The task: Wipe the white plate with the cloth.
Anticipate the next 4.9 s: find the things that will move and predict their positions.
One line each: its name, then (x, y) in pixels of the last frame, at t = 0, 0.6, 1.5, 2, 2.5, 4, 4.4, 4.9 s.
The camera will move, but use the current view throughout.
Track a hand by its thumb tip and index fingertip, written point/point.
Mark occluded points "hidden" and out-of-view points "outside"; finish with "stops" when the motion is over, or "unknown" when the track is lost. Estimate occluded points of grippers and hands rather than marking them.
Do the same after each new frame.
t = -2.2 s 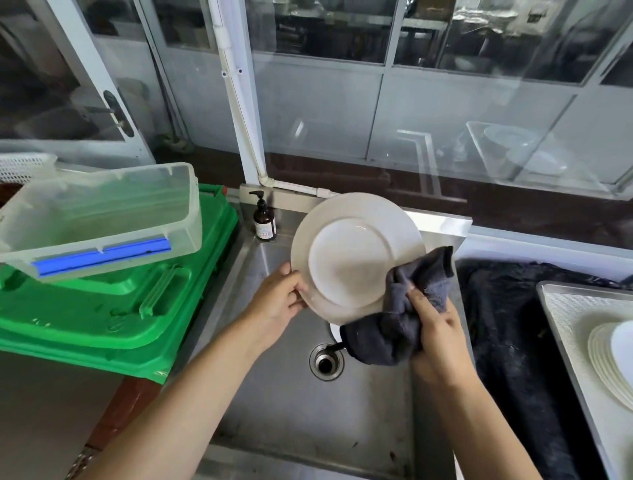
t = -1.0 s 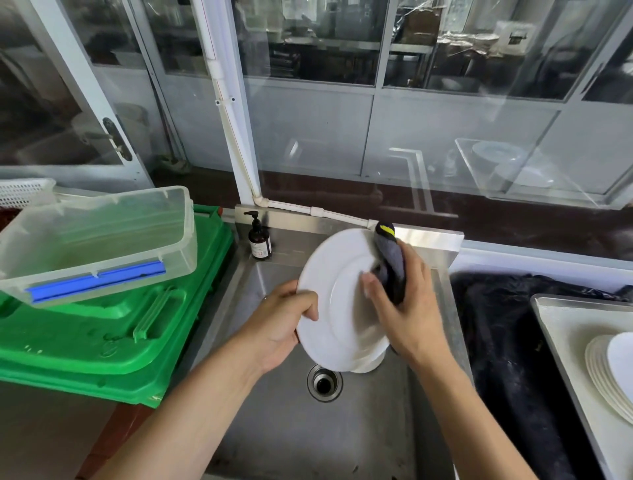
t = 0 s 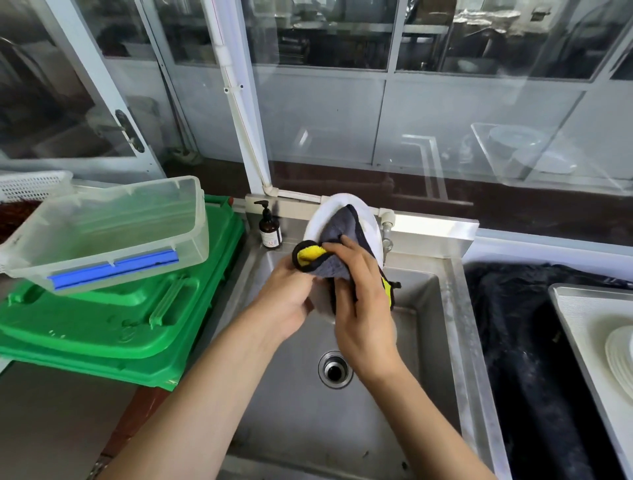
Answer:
white plate: (341, 252) (334, 250) (335, 256) (343, 263) (347, 281) (343, 253) (347, 268) (349, 269)
gray and yellow cloth: (342, 253) (382, 302) (361, 268) (354, 255) (362, 218) (351, 273) (348, 227) (358, 229)
left hand: (329, 270)/(341, 250) (308, 278)/(318, 246) (315, 286)/(328, 262) (322, 294)/(336, 267) (323, 308)/(329, 288) (314, 289)/(328, 259) (322, 296)/(337, 270) (321, 295)/(330, 270)
right hand: (343, 275)/(329, 248) (391, 294)/(386, 275) (354, 296)/(347, 267) (350, 282)/(346, 250) (375, 233)/(362, 212) (347, 302)/(338, 270) (352, 241)/(343, 217) (350, 242)/(341, 219)

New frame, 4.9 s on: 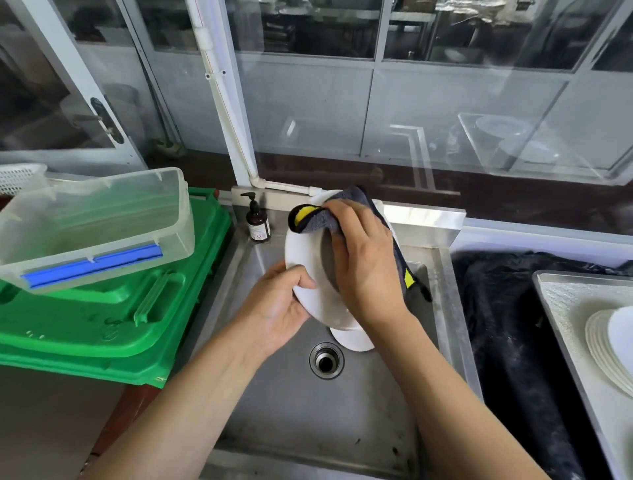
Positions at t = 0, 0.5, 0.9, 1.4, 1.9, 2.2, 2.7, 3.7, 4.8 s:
white plate: (338, 260) (341, 265) (335, 252) (356, 275) (377, 316) (392, 324) (414, 329) (404, 341) (605, 367)
gray and yellow cloth: (346, 219) (341, 213) (387, 269) (379, 349) (466, 387) (465, 386) (459, 387) stops
left hand: (310, 287)/(319, 261) (313, 295)/(327, 269) (308, 283)/(312, 251) (346, 304)/(350, 281) (372, 336)/(376, 309) (388, 343)/(398, 325) (407, 357)/(445, 332) (351, 328)/(358, 295) (591, 344)/(606, 322)
right hand: (338, 233)/(329, 209) (340, 231)/(330, 204) (398, 250)/(389, 238) (393, 341)/(382, 323) (461, 412)/(451, 374) (460, 405)/(463, 371) (469, 299)/(458, 325) (475, 376)/(464, 359) outside

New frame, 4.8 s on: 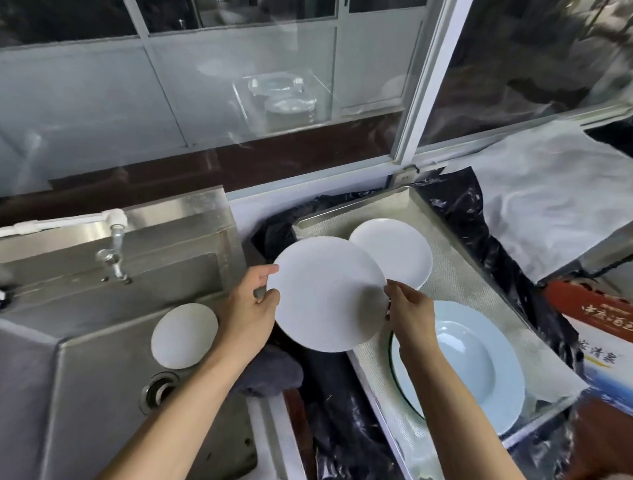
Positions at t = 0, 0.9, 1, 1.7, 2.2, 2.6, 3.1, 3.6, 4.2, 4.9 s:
white plate: (327, 294) (389, 260) (387, 259) (387, 250) stops
white plate: (185, 336) (185, 336) (185, 336) (185, 336) (185, 336) (185, 336) (185, 336) (185, 336) (184, 337) (129, 392)
left hand: (274, 293)/(283, 266) (364, 265)/(363, 245) (366, 265)/(364, 247) (347, 266)/(352, 250) (253, 307)/(267, 284) (111, 363)/(125, 340) (67, 384)/(80, 363) (135, 367)/(141, 351) (154, 361)/(154, 348) (94, 420)/(86, 399)
right hand: (389, 290)/(378, 291) (438, 254)/(433, 258) (437, 253)/(433, 257) (400, 255)/(393, 242) (308, 285)/(297, 270) (194, 332)/(182, 317) (152, 358)/(145, 348) (199, 345)/(198, 335) (217, 335)/(217, 328) (173, 386)/(173, 379)

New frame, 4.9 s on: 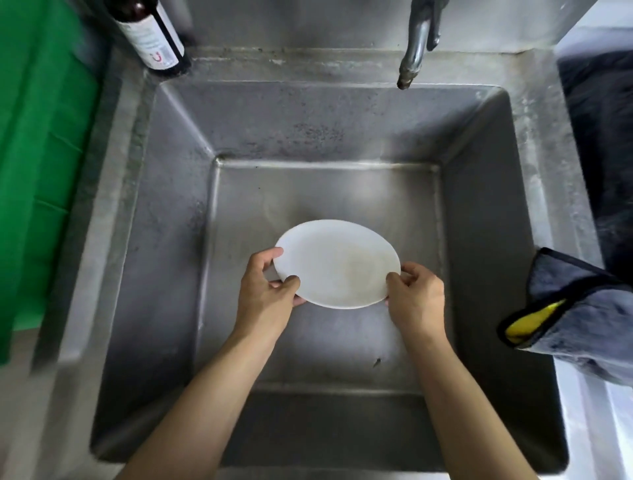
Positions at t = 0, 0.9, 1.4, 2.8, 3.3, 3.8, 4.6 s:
white plate: (336, 263) (336, 250) (431, 275) hidden hidden hidden hidden
gray and yellow cloth: (574, 315) (574, 315) (569, 307) (499, 181) (378, 113) (466, 249) outside
left hand: (291, 282)/(283, 250) (296, 313)/(295, 246) (359, 341)/(371, 253) unknown
right hand: (395, 280)/(389, 269) (434, 312)/(442, 288) (560, 330)/(631, 304) (496, 312)/(516, 118) unknown

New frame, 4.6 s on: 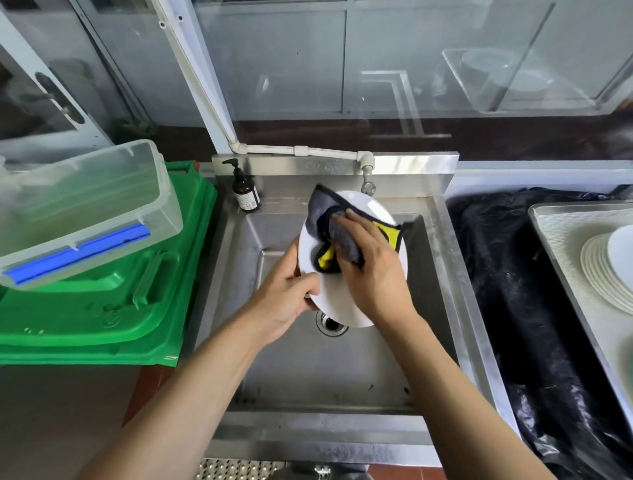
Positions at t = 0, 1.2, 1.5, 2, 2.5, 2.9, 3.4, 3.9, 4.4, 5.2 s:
white plate: (351, 259) (345, 258) (338, 258) (334, 245) (334, 229) (325, 225) (352, 220) (356, 227) (358, 233) (346, 238)
gray and yellow cloth: (344, 230) (339, 221) (355, 211) (343, 277) (345, 261) (369, 271) (375, 302) (378, 319) (379, 328) (403, 317)
left hand: (316, 290)/(326, 233) (313, 291)/(322, 241) (306, 288)/(313, 236) (298, 279)/(309, 233) (306, 265)/(315, 228) (311, 225)/(311, 225) (300, 254)/(300, 220) (307, 254)/(310, 216) (332, 262)/(329, 219) (299, 277)/(311, 238)
right hand: (339, 248)/(336, 220) (332, 241)/(326, 215) (352, 229)/(348, 203) (343, 299)/(336, 272) (349, 296)/(351, 261) (351, 276)/(357, 255) (392, 258)/(378, 250) (402, 272)/(378, 271) (399, 277)/(374, 270) (425, 260)/(405, 263)

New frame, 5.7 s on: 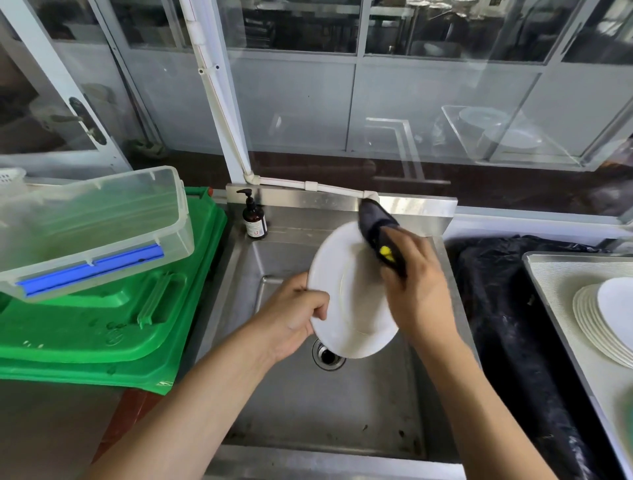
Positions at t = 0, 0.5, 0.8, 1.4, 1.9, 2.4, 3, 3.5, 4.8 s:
white plate: (355, 289) (347, 294) (350, 265) (334, 251) (340, 264) (346, 278) (343, 281) (330, 256) (343, 273)
gray and yellow cloth: (382, 236) (341, 251) (346, 260) (352, 298) (360, 250) (366, 247) (334, 253) (387, 285) (359, 241)
left hand: (318, 318)/(333, 295) (318, 303)/(337, 285) (324, 293)/(339, 266) (307, 282)/(316, 254) (312, 303)/(321, 280) (318, 311)/(331, 285) (314, 304)/(333, 283) (300, 292)/(311, 264) (313, 305)/(326, 281)
right hand: (377, 269)/(373, 236) (323, 284)/(313, 253) (335, 295)/(333, 264) (352, 338)/(343, 300) (355, 282)/(354, 250) (345, 283)/(348, 247) (318, 283)/(309, 253) (390, 288)/(387, 261) (347, 276)/(348, 240)

